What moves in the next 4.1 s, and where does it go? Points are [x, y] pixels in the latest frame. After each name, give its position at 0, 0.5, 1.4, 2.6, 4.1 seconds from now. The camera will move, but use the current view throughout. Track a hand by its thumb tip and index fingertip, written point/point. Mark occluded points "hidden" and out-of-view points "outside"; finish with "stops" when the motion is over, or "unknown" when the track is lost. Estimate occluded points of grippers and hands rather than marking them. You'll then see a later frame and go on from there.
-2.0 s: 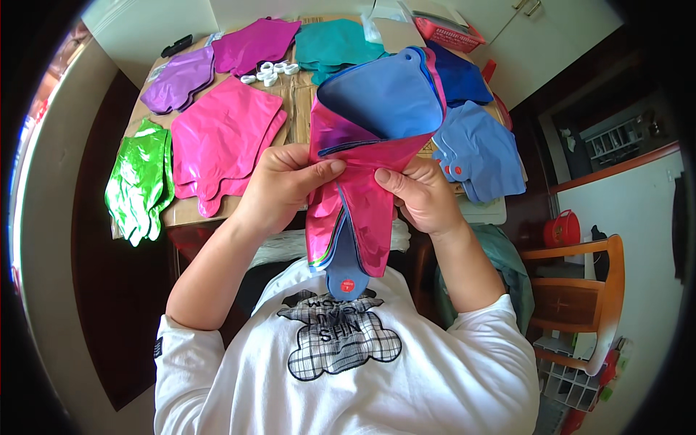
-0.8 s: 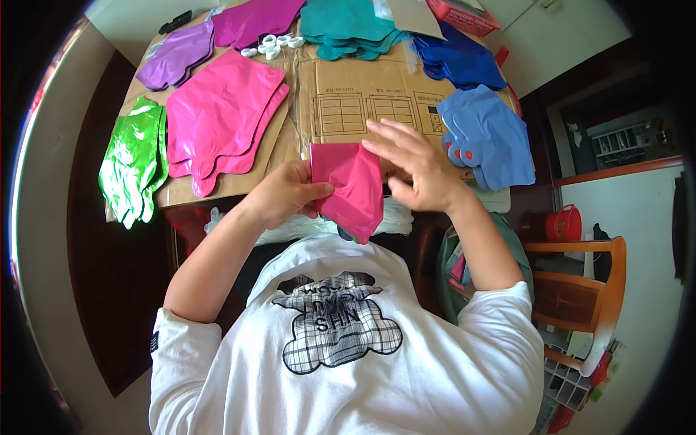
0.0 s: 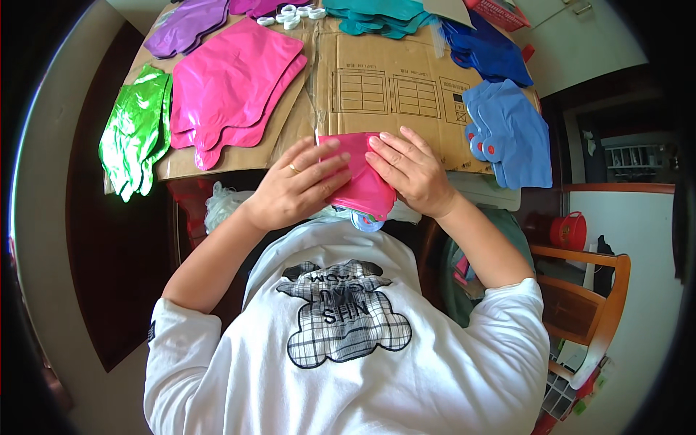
pink folded foil balloon bundle: [357, 174] [372, 162] [361, 216] [373, 152] [529, 90]
cardboard backing card with blue barcode strip: [448, 10] [448, 10] [448, 10] [448, 10] outside
left hand: [325, 195]/[347, 169] [344, 141]/[351, 149] [321, 164]/[334, 171] [341, 158]/[357, 153] [429, 26]/[425, 21]
right hand: [388, 169]/[374, 156] [401, 148]/[381, 152] [431, 221]/[388, 194] [396, 176]/[383, 181] [535, 100]/[535, 95]

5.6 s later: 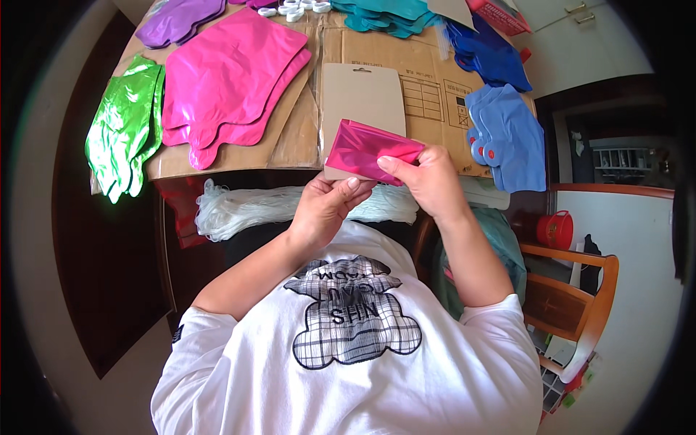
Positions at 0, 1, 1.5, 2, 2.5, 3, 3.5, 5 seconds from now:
pink folded foil balloon bundle: [372, 152] [349, 155] [325, 158] [319, 163] [320, 164] [343, 154] [346, 159] [335, 176]
cardboard backing card with blue barcode strip: [362, 114] [344, 140] [342, 133] [343, 126] [346, 129] [338, 137] [341, 138] [340, 159]
small white ribbon coil: [322, 7] [322, 7] [322, 7] [322, 7] [322, 7] [322, 7] [342, 1] hidden
left hand: [353, 177]/[364, 166] [339, 183]/[347, 179] [342, 180]/[351, 172] [339, 177]/[349, 174] [338, 178]/[344, 167] [337, 175]/[350, 171] [337, 180]/[348, 173] [329, 192]/[336, 186]
right hand: [381, 159]/[378, 154] [370, 160]/[379, 140] [339, 206]/[300, 152] [339, 200]/[304, 151] [339, 206]/[304, 153] [324, 71]/[313, 62] [350, 7]/[344, 5] [344, 175]/[340, 168]

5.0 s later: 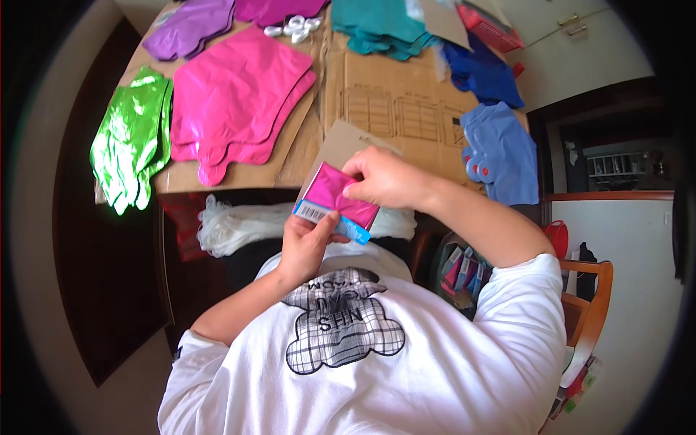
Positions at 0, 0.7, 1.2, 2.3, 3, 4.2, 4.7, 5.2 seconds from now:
pink folded foil balloon bundle: [339, 196] [338, 185] [340, 171] [296, 212] [428, 231] [397, 209] [380, 202] [371, 206]
cardboard backing card with blue barcode strip: [346, 181] [351, 165] [351, 150] [304, 190] [430, 213] [391, 197] [380, 190] [369, 194]
clear plastic packaging bag: hidden outside outside [372, 126] [372, 126] [367, 121] [379, 135] [367, 149]
left hand: [334, 211]/[340, 205] [327, 200]/[334, 201] [327, 184]/[334, 189] [290, 232]/[296, 235] [382, 255]/[382, 234] [343, 152]/[346, 147] [339, 174]/[340, 166] [329, 189]/[335, 177]
right hand: [348, 195]/[344, 188] [417, 10]/[423, 16] [413, 2]/[411, 4] [369, 180]/[381, 152] [440, 239]/[431, 238] [416, 211]/[407, 215] [394, 209]/[389, 213] [385, 211]/[382, 203]

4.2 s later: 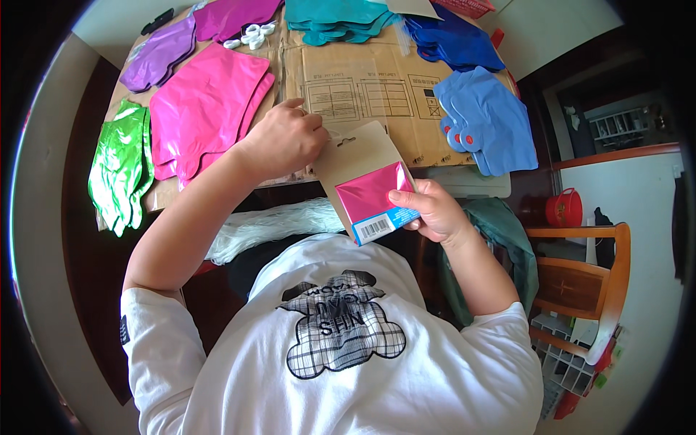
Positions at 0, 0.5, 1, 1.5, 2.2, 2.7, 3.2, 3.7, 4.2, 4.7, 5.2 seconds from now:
pink folded foil balloon bundle: [373, 192] [355, 189] [346, 193] [342, 204] [348, 204] [341, 205] [337, 205] [339, 205] [340, 202] [328, 193] [329, 182]
cardboard backing card with blue barcode strip: [365, 182] [353, 176] [341, 182] [337, 190] [330, 189] [329, 193] [329, 195] [330, 194] [330, 191] [323, 183] [325, 174]
clear plastic packaging bag: [324, 109] [336, 119] [324, 136] [326, 154] [320, 156] [321, 160] [321, 158] [323, 156] [323, 152] [319, 155] [317, 158]
left hand: [311, 145]/[313, 140] [309, 166]/[307, 158] [300, 183]/[304, 170] [299, 206]/[309, 187] [336, 192]/[335, 183] [316, 194]/[318, 191] [323, 186]/[324, 178] [335, 178]/[325, 179] [321, 194]/[326, 181] [282, 195]/[291, 180] [310, 205]/[320, 188]
right hand: [393, 192]/[386, 197] [371, 193]/[367, 199] [359, 196]/[357, 189] [353, 206]/[356, 202] [339, 208]/[347, 205] [338, 213]/[345, 210] [336, 213]/[342, 205] [334, 215]/[338, 204] [338, 207]/[341, 207] [341, 195]/[339, 197] [345, 182]/[345, 188]

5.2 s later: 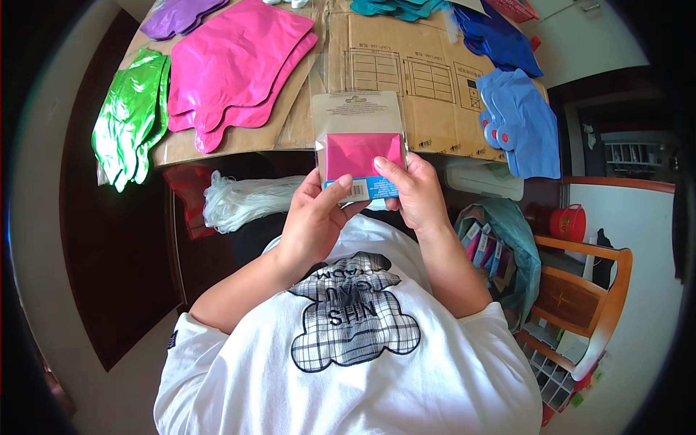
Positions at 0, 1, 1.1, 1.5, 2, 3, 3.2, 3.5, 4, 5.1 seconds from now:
pink folded foil balloon bundle: [363, 154] [358, 129] [360, 130] [361, 136] [352, 126] [343, 116] stops
cardboard backing card with blue barcode strip: [360, 146] [355, 117] [355, 118] [357, 125] [348, 119] [339, 109] stops
clear plastic packaging bag: [358, 126] [353, 103] [354, 106] [355, 111] [346, 105] [338, 101] stops
left hand: [341, 176]/[352, 159] [328, 156]/[352, 152] [337, 157]/[357, 155] [351, 160]/[365, 155] [355, 169]/[366, 158] [340, 163]/[346, 154] [339, 162]/[348, 152] [344, 169]/[353, 156] [327, 163]/[339, 153] [333, 162]/[341, 157]
right hand: [380, 157]/[377, 164] [383, 164]/[379, 149] [389, 163]/[383, 147] [390, 171]/[381, 154] [378, 173]/[370, 150] [362, 164]/[344, 142] [363, 163]/[346, 142] [371, 168]/[352, 147] [372, 166]/[347, 143] [389, 157]/[397, 135]

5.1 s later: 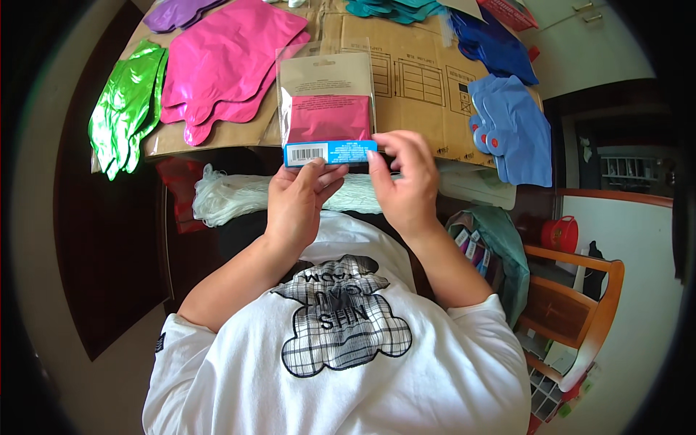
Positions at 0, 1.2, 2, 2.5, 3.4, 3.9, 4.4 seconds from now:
pink folded foil balloon bundle: [329, 119] [360, 129] [368, 126] [368, 123] [358, 144] [358, 163] [350, 165]
cardboard backing card with blue barcode strip: [327, 109] [358, 121] [365, 117] [370, 117] [357, 130] [350, 148] [342, 147]
clear plastic packaging bag: [327, 103] [359, 118] [366, 115] [370, 116] [357, 130] [350, 148] [342, 147]
left hand: [318, 160]/[326, 155] [337, 163]/[350, 148] [364, 156]/[375, 146] [344, 152]/[345, 134] [341, 185]/[346, 177] [276, 102]/[271, 102] [312, 81]/[318, 90]
right hand: [374, 157]/[382, 135] [383, 165]/[376, 158] [382, 164]/[381, 159] [396, 161]/[390, 159] [386, 183]/[376, 181] [388, 191]/[383, 188] [388, 194]/[380, 189]

